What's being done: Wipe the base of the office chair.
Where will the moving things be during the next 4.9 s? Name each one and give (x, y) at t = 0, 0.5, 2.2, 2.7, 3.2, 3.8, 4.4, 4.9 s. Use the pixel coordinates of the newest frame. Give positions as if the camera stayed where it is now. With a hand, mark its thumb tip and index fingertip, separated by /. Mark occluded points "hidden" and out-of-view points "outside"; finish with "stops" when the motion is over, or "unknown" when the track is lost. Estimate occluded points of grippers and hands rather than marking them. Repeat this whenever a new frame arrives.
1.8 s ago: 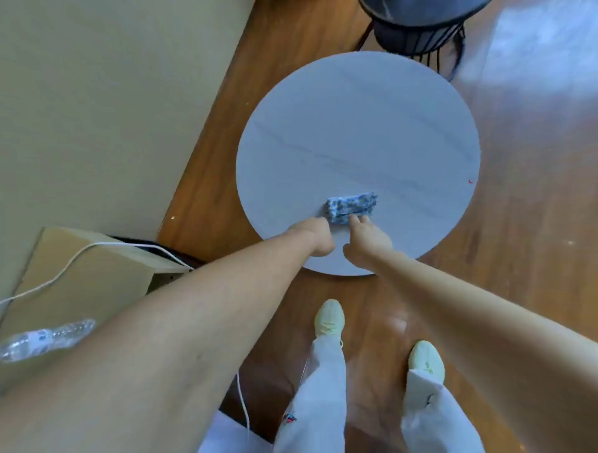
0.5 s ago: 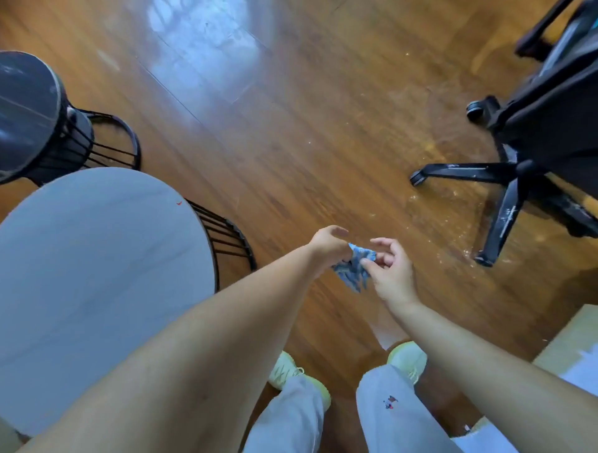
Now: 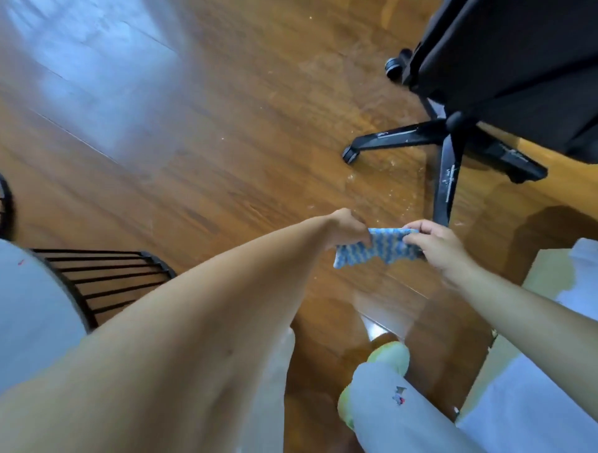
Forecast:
blue patterned rag: (381, 246) (401, 226) (494, 204) (461, 198) (410, 218) (414, 202) (424, 188) (438, 163)
black office chair: (495, 79) (495, 79) (505, 78) (493, 97) stops
left hand: (367, 245)/(364, 240) (388, 220)/(393, 216) (412, 211)/(412, 214) (394, 204)/(403, 201) (404, 194)/(412, 188) (407, 180)/(408, 188) (414, 175)/(412, 182) (410, 192)/(414, 180)
right hand: (404, 241)/(399, 234) (423, 236)/(420, 231) (506, 204)/(510, 200) (474, 199)/(475, 192) (395, 230)/(410, 221) (409, 216)/(417, 205) (420, 203)/(424, 190) (438, 173)/(443, 160)

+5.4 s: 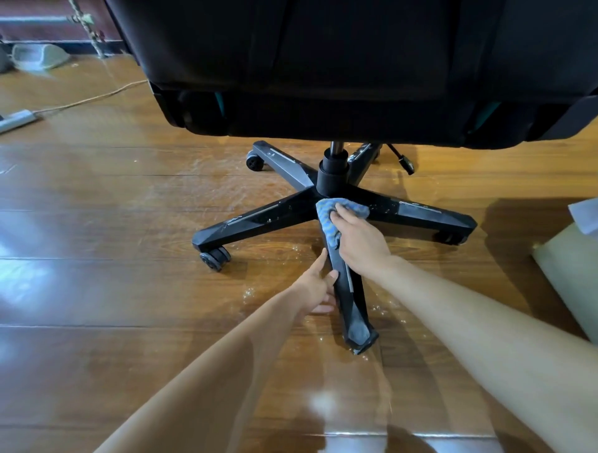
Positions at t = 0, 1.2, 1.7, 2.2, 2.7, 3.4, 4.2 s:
blue patterned rag: (335, 218) (336, 230) (335, 220) (332, 216) (326, 213) (331, 256) (345, 306)
left hand: (336, 270)/(324, 248) (323, 283)/(329, 269) (330, 283)/(332, 274) (318, 284)/(323, 283) (315, 285)/(316, 278) (308, 284)/(304, 269) (301, 279)/(298, 268)
right hand: (346, 235)/(336, 206) (341, 249)/(334, 221) (346, 242)/(332, 220) (345, 234)/(326, 216) (323, 241)/(320, 227) (334, 287)/(341, 284) (355, 334)/(339, 316)

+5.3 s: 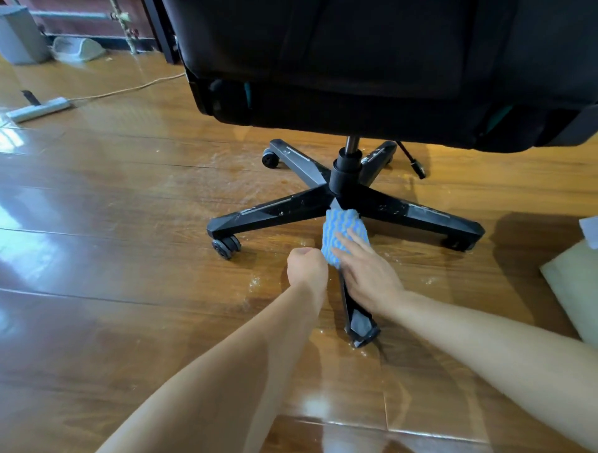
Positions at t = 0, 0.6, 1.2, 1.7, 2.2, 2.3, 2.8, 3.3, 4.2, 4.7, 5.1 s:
blue patterned rag: (341, 234) (339, 239) (353, 231) (359, 251) (359, 259) (358, 234) (363, 240) (363, 228) (362, 297) (335, 309) (377, 196)
black office chair: (360, 105) (360, 105) (360, 105) (360, 105) (360, 105) (360, 105) (360, 105) (362, 106) (353, 112) (351, 107) (354, 122)
left hand: (311, 258)/(315, 251) (316, 254)/(326, 244) (329, 256)/(332, 243) (332, 267)/(332, 243) (339, 242)/(350, 243) (333, 250)/(344, 249) (358, 266)/(343, 236) (362, 290)/(329, 245) (304, 314)/(287, 254) (255, 262)/(259, 225) (319, 262)/(318, 239)
right hand: (347, 265)/(335, 252) (349, 269)/(337, 247) (360, 253)/(363, 227) (363, 262)/(362, 247) (350, 275)/(365, 259) (356, 247)/(361, 237) (364, 248)/(355, 256) (370, 236)/(369, 246) (370, 284)/(363, 287) (347, 295)/(340, 298) (393, 198)/(387, 181)

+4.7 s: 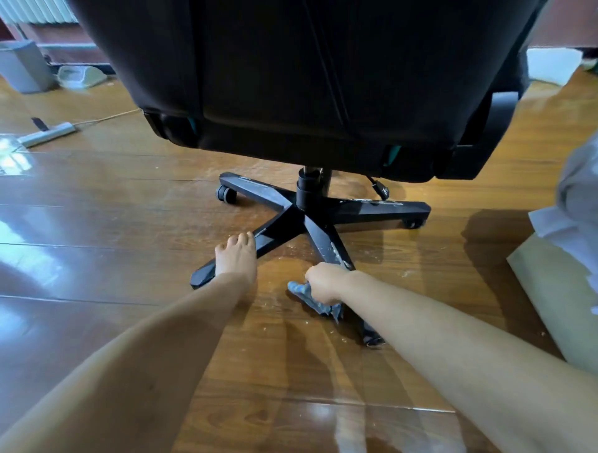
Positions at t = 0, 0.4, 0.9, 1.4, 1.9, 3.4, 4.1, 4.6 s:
blue patterned rag: (316, 301) (348, 200) (319, 219) (317, 226) (326, 238) (323, 237) (328, 245) (331, 255)
black office chair: (316, 126) (316, 143) stops
left hand: (244, 262)/(247, 230) (300, 260)/(300, 240) (308, 270)/(316, 250) (295, 255)/(291, 224) (300, 268)/(296, 232) (300, 265)/(294, 239) (305, 265)/(304, 238) (309, 265)/(304, 234)
right hand: (325, 288)/(320, 291) (361, 201)/(356, 186) (324, 232)/(319, 215) (330, 244)/(314, 223) (334, 259)/(325, 236) (334, 258)/(319, 233) (341, 263)/(324, 245) (336, 266)/(329, 253)

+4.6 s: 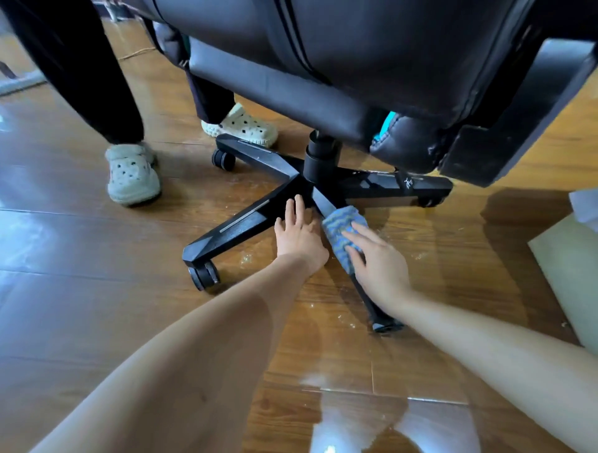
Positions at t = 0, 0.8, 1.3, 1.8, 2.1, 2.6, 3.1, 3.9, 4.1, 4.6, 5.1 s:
blue patterned rag: (343, 234) (356, 261) (347, 243) (340, 220) (366, 283) (350, 246) (351, 224) (341, 201) (353, 229) (344, 213) (355, 264)
left hand: (316, 243)/(311, 207) (315, 258)/(316, 213) (317, 253)/(323, 215) (321, 255)/(322, 216) (317, 259)/(320, 218) (319, 248)/(320, 210) (327, 239)/(326, 207) (329, 246)/(329, 211) (329, 244)/(328, 212) (328, 246)/(330, 210) (312, 249)/(323, 228)
right hand: (349, 245)/(341, 231) (365, 280)/(356, 264) (356, 260)/(349, 246) (342, 229)/(334, 210) (377, 306)/(368, 288) (356, 263)/(350, 245) (357, 230)/(346, 223) (342, 202)/(334, 197) (359, 226)/(356, 229) (353, 217)/(343, 208) (378, 310)/(354, 274)

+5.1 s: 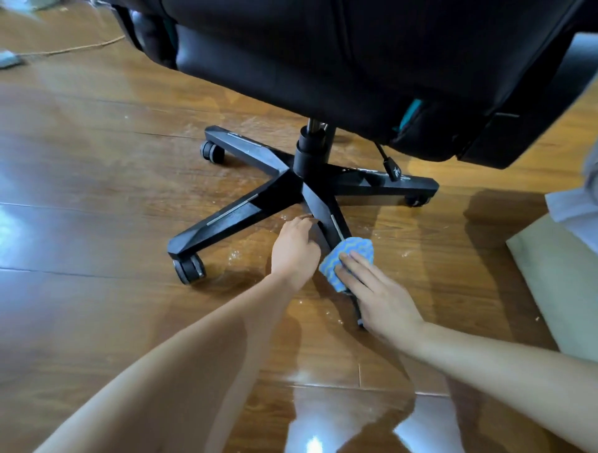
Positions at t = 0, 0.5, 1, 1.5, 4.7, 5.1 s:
blue patterned rag: (345, 261) (343, 276) (311, 198) (310, 205) (354, 224) (292, 185)
left hand: (303, 246)/(313, 225) (296, 268)/(304, 241) (293, 261)/(301, 241) (307, 259)/(306, 241) (286, 258)/(302, 277) (285, 257)/(299, 275)
right hand: (367, 306)/(344, 271) (360, 309)/(353, 304) (306, 233)/(303, 219) (313, 229)/(302, 213) (359, 206)/(345, 210) (311, 204)/(297, 186)

